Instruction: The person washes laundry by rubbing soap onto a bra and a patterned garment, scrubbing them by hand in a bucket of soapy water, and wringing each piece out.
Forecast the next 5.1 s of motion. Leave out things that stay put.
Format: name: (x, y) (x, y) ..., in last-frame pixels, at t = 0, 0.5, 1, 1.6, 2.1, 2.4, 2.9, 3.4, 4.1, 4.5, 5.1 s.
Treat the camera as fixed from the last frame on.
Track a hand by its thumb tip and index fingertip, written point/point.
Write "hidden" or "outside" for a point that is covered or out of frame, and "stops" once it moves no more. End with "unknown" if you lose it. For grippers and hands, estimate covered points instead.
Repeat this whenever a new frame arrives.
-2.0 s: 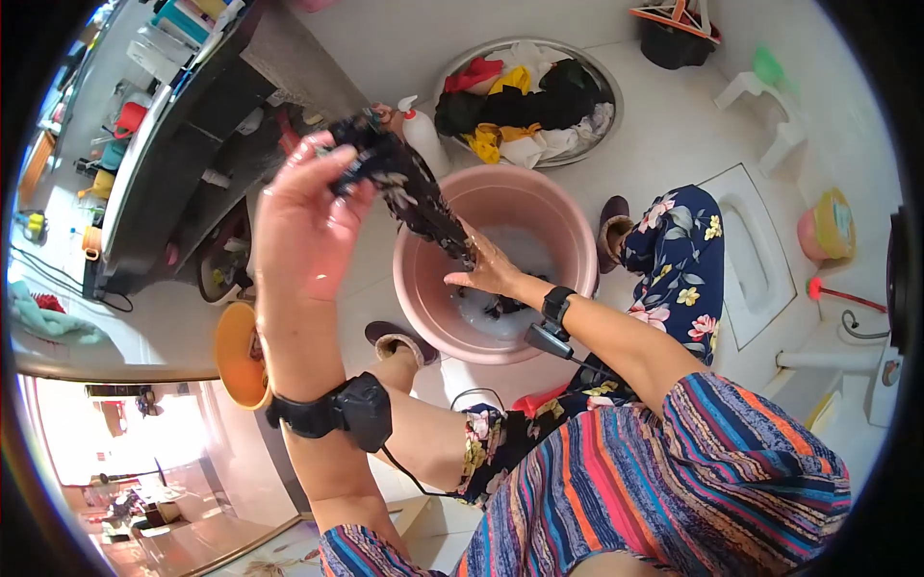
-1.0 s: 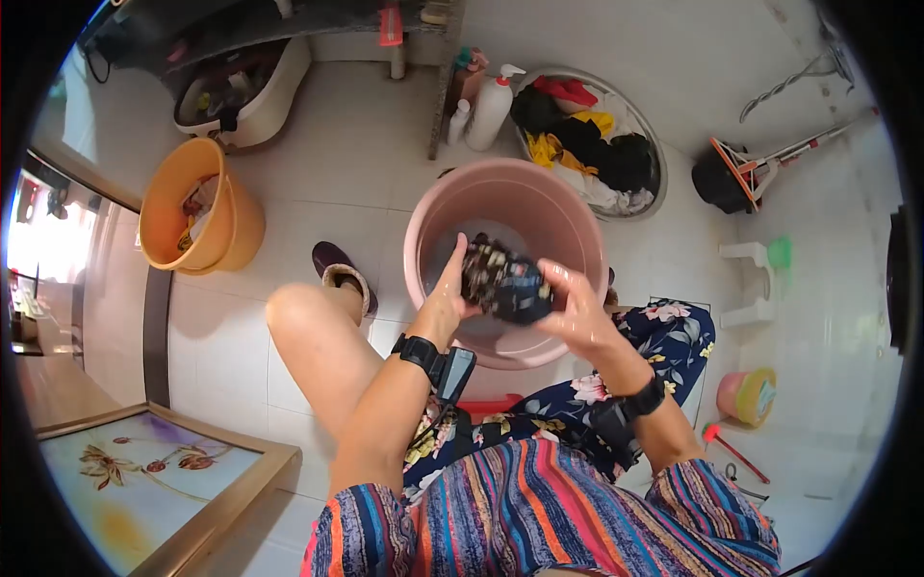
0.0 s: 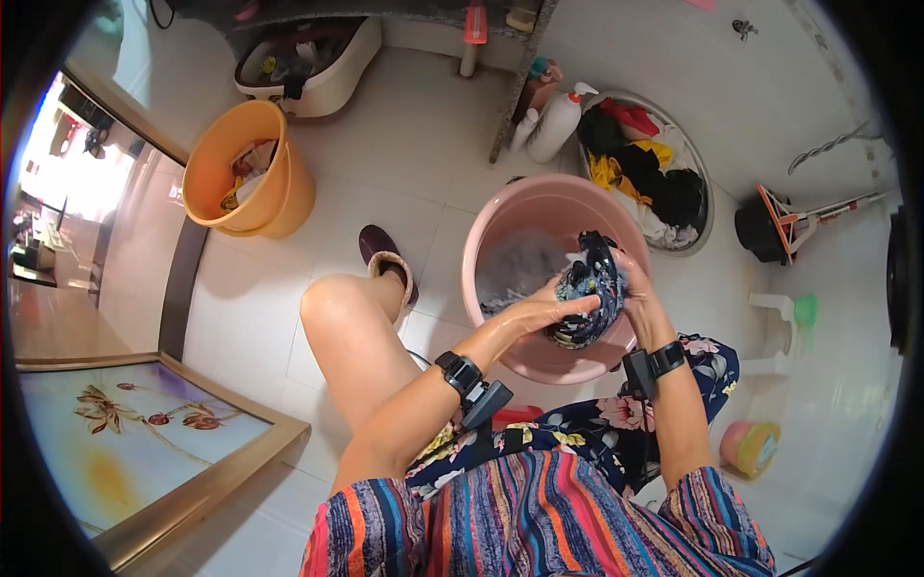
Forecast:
black garment with small pale print: (589, 293) (556, 303) (567, 292) (638, 277) (594, 274) (577, 235) (550, 240) (640, 180) stops
left hand: (592, 299)/(583, 278) (562, 331)/(537, 285) (558, 276)/(581, 286) (644, 314)/(627, 277) (598, 320)/(561, 261) (589, 286)/(600, 217) (626, 240)/(620, 199) (532, 184)/(534, 178) (525, 204)/(525, 203) (530, 254)/(527, 274) (531, 279)/(543, 277)
right hand: (607, 246)/(589, 243) (541, 284)/(550, 280) (632, 256)/(597, 242) (610, 209)/(604, 219) (590, 232)/(591, 238) (628, 268)/(635, 252) (583, 308)/(608, 254) (667, 187)/(649, 193) (527, 332)/(526, 321) (571, 267)/(563, 270) (545, 263)/(545, 273)

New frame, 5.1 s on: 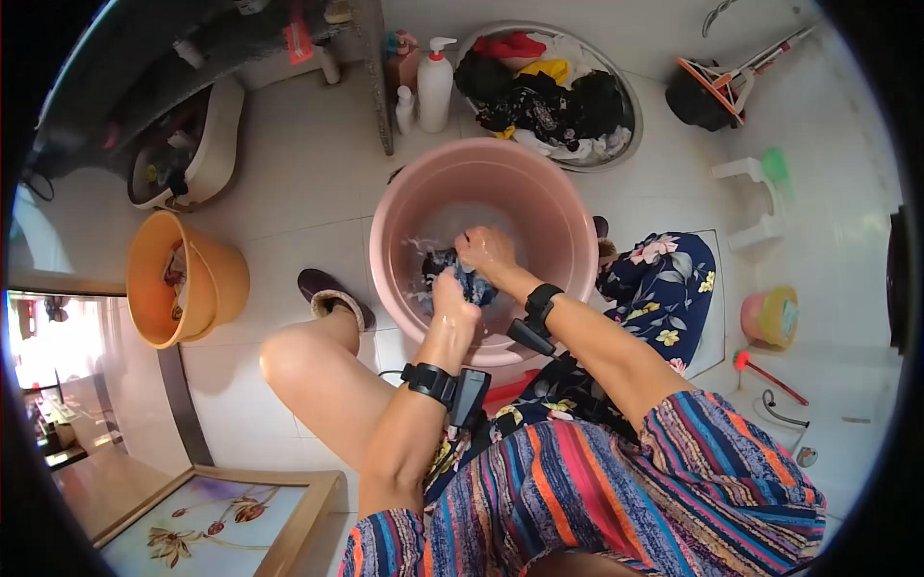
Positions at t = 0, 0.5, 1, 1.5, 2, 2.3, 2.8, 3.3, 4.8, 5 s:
dark floral garment: (459, 277) (468, 279) (472, 251) (451, 303) (495, 259) (483, 247) (530, 258) (537, 201) (563, 203) (571, 203)
left hand: (453, 261)/(464, 253) (457, 252)/(468, 250) (450, 244)/(455, 240) (430, 255)/(449, 251) (419, 238)/(414, 241) (372, 210)/(385, 212) (523, 295)/(505, 251) (441, 241)/(431, 223) (507, 282)/(506, 261) (517, 282)/(507, 247)
right hand: (456, 241)/(463, 248) (471, 241)/(473, 250) (472, 237)/(469, 221) (434, 259)/(444, 265) (538, 256)/(541, 236) (565, 257)/(566, 235) (555, 196)/(540, 192) (613, 166)/(587, 171) (618, 131)/(600, 122) (628, 137)/(613, 128)

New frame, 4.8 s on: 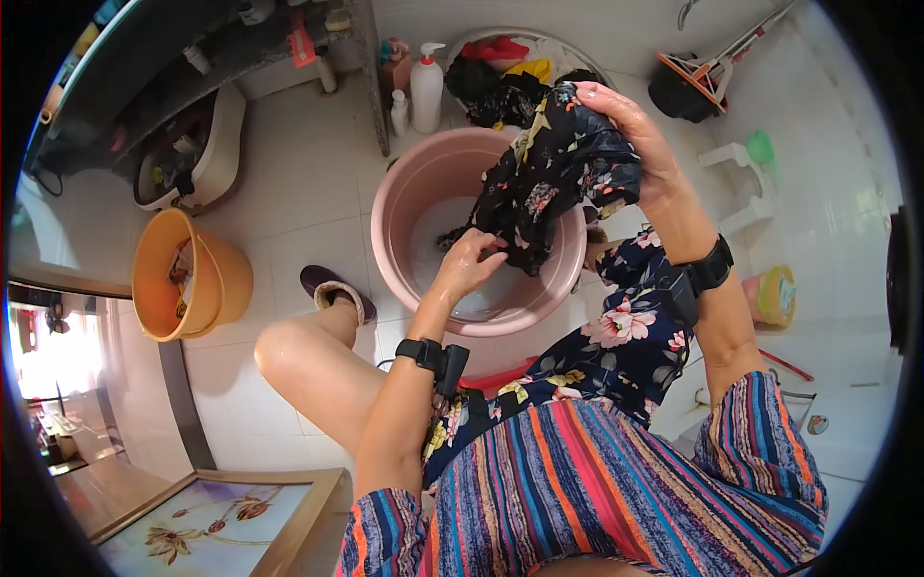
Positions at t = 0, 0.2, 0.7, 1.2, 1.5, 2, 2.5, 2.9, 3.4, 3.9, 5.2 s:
dark floral garment: (549, 173) (556, 173) (500, 181) (469, 183) (478, 181) (485, 215) (530, 225) (514, 225) (503, 228) (477, 230) (457, 217)
left hand: (502, 260)/(500, 240) (512, 259)/(501, 227) (376, 190)/(375, 185) (338, 127)/(339, 132) (373, 90)/(383, 94) (500, 191)/(476, 140) (505, 197)/(514, 183) (489, 242)/(485, 220) (420, 223)/(427, 215) (425, 186)/(468, 176) (430, 188)/(461, 175)
right hand: (587, 95)/(573, 91) (598, 101)/(585, 95) (624, 124)/(618, 125) (605, 129)/(598, 128) (583, 135)/(578, 134) (484, 175)/(471, 170) (565, 188)/(548, 115) (545, 197)/(534, 173) (580, 171)/(583, 164) (470, 147)/(455, 110) outside

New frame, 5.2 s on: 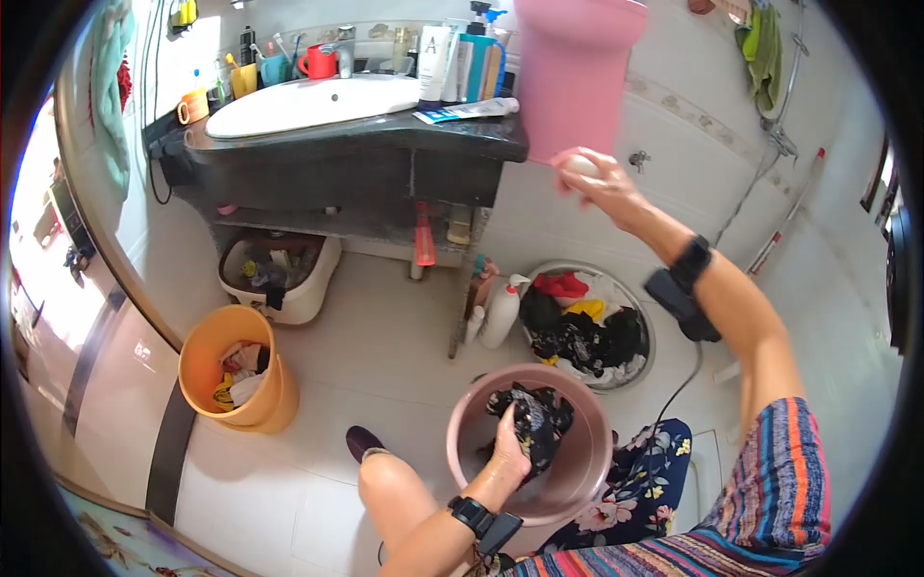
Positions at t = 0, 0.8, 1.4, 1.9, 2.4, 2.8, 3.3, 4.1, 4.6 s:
dark floral garment: (533, 423) (566, 449) (528, 471) (519, 444) (501, 420) (495, 430) (500, 427) (498, 423) (524, 428)
left hand: (518, 400)/(541, 395) (522, 430)/(539, 424) (498, 429)/(512, 431) (508, 411)/(532, 411) (494, 421)/(509, 420) (507, 429)/(520, 430) (505, 409)/(510, 411) (494, 424)/(515, 421) (503, 406)/(529, 403)
right hand: (568, 172)/(563, 168) (529, 437)/(527, 431) (511, 433)/(509, 435) (547, 431)/(535, 436) (513, 430)/(516, 419) (507, 424)/(503, 423) (517, 432)/(509, 437) (505, 432)/(503, 424) (540, 428)/(526, 428)

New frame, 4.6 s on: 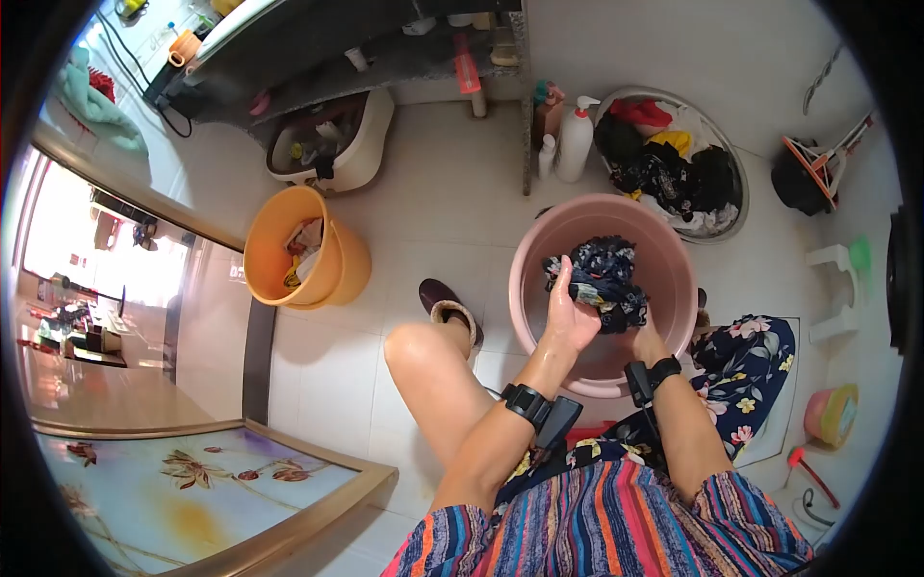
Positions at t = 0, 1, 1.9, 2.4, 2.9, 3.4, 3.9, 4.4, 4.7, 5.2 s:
dark floral garment: (599, 283) (544, 296) (553, 283) (593, 315) (574, 299) (566, 298) (585, 313) (595, 314) (577, 292) (644, 291)
left hand: (569, 254)/(602, 252) (559, 285)/(569, 282) (550, 282)/(567, 282) (567, 271)/(562, 279) (557, 284)/(575, 288) (547, 282)/(561, 283) (581, 275)/(595, 278) (599, 288)/(597, 286) (583, 282)/(588, 287) (634, 279)/(635, 259)
right hand: (621, 285)/(605, 282) (559, 301)/(557, 297) (552, 301)/(549, 294) (592, 281)/(584, 277) (543, 298)/(551, 300) (558, 295)/(557, 278) (626, 254)/(619, 257) outside outside (680, 250)/(664, 241)

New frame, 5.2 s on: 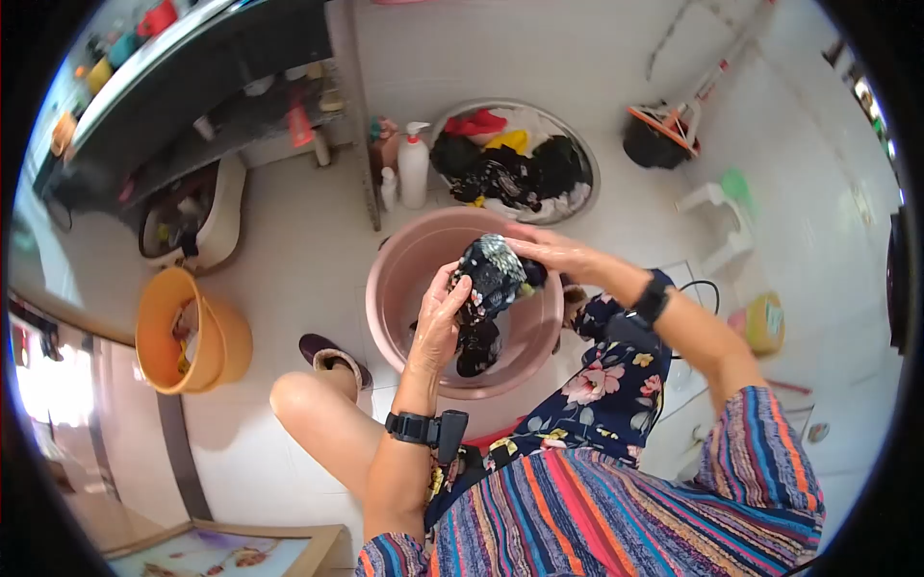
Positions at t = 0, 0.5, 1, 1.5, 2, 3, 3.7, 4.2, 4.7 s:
dark floral garment: (488, 288) (497, 317) (449, 326) (461, 316) (439, 302) (439, 324) (448, 327) (453, 335) (463, 329)
left hand: (470, 280)/(469, 262) (436, 282)/(479, 287) (441, 304)/(445, 302) (440, 292)/(446, 292) (407, 292)/(433, 289) (473, 328)/(444, 305) (437, 307)/(446, 304) (438, 307)/(449, 310) (425, 300)/(437, 311)
right hand: (513, 240)/(500, 237) (458, 291)/(456, 288) (452, 303)/(456, 311) (462, 285)/(454, 289) (436, 301)/(428, 289) (448, 306)/(446, 304) (442, 304)/(445, 309) (455, 313)/(458, 322) (464, 312)/(456, 301)

